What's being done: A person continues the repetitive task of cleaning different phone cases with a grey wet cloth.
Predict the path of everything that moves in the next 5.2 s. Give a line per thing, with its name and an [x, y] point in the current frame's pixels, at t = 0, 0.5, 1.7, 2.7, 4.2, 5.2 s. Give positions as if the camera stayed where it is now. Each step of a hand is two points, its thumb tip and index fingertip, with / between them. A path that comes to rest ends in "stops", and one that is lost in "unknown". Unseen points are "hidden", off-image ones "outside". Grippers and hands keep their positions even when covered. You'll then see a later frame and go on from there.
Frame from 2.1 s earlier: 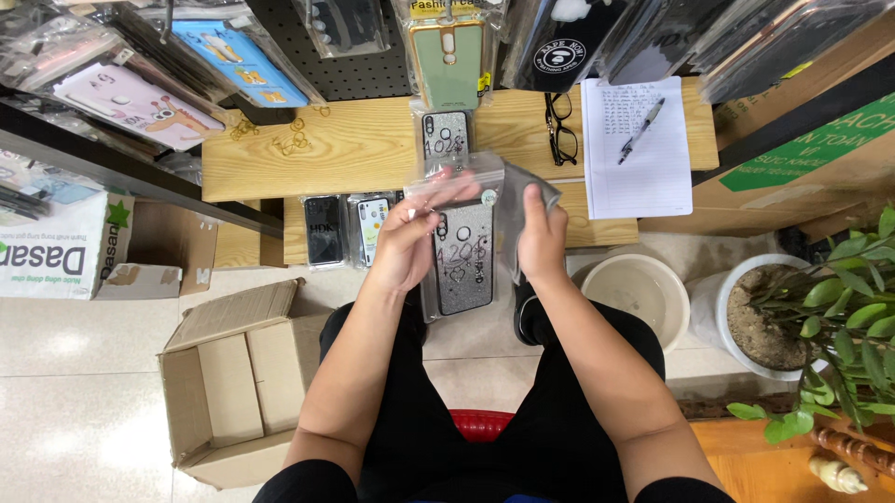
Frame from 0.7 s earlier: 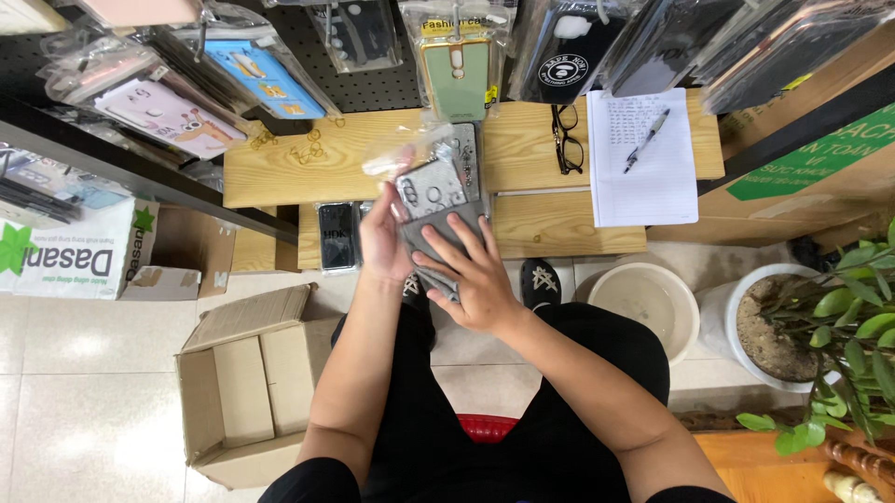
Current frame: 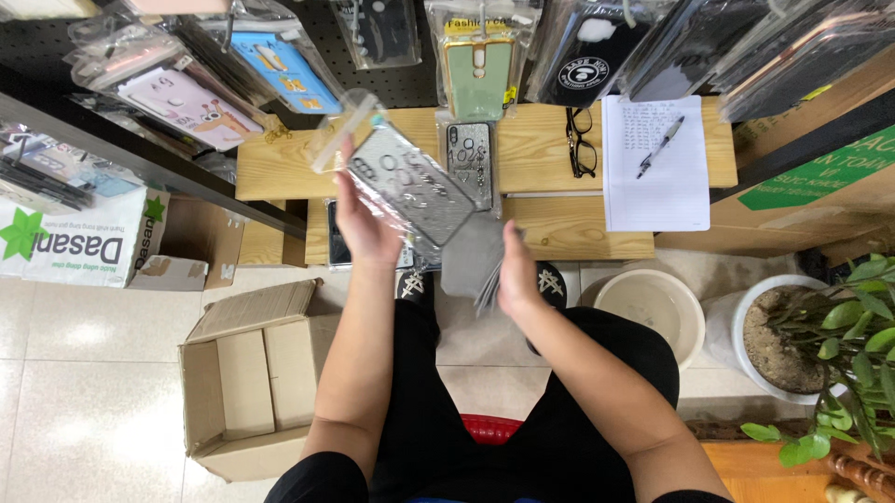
glittery phone case in clear plastic bag: [407, 182] [473, 179] [486, 215] [472, 214] [489, 263] [487, 258]
grey cleaning cloth: [473, 260] [519, 242] [491, 226] [529, 232] [514, 219] [513, 216]
left hand: [337, 174]/[346, 142] [463, 207]/[461, 195] [434, 210]/[489, 189] [444, 217]/[466, 199] [502, 246]/[513, 234] [504, 248]/[509, 210]
right hand: [514, 231]/[499, 237] [527, 186]/[521, 202] [465, 285]/[455, 235] [507, 282]/[495, 222] [493, 274]/[477, 223] [502, 272]/[483, 211]

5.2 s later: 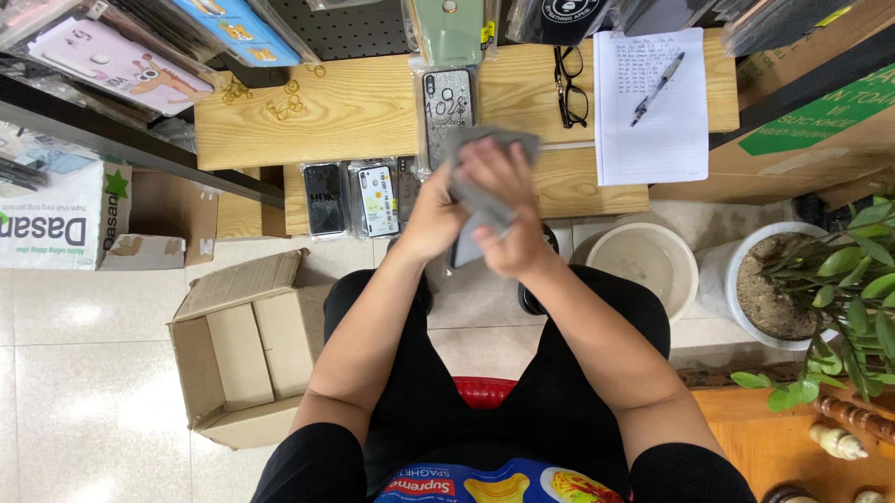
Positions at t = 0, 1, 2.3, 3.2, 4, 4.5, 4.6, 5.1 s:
glittery phone case in clear plastic bag: [467, 221] [482, 217] [449, 202] [469, 192] [452, 202] [459, 187] [463, 211] [439, 152]
grey cleaning cloth: [489, 173] [517, 154] [480, 180] [525, 146] [473, 122] [503, 127] [477, 136] [439, 187]
left hand: [484, 209]/[488, 167] [487, 214]/[487, 148] [419, 192]/[481, 163] [409, 157]/[433, 116] [469, 195]/[459, 130] [438, 167]/[461, 129] [449, 180]/[477, 157] [391, 161]/[424, 132]
right hand: [479, 237]/[457, 169] [521, 172]/[518, 139] [445, 239]/[445, 180] [532, 185]/[519, 129] [471, 145]/[477, 102] [509, 199]/[488, 115] [454, 208]/[436, 143] [422, 258]/[399, 214]

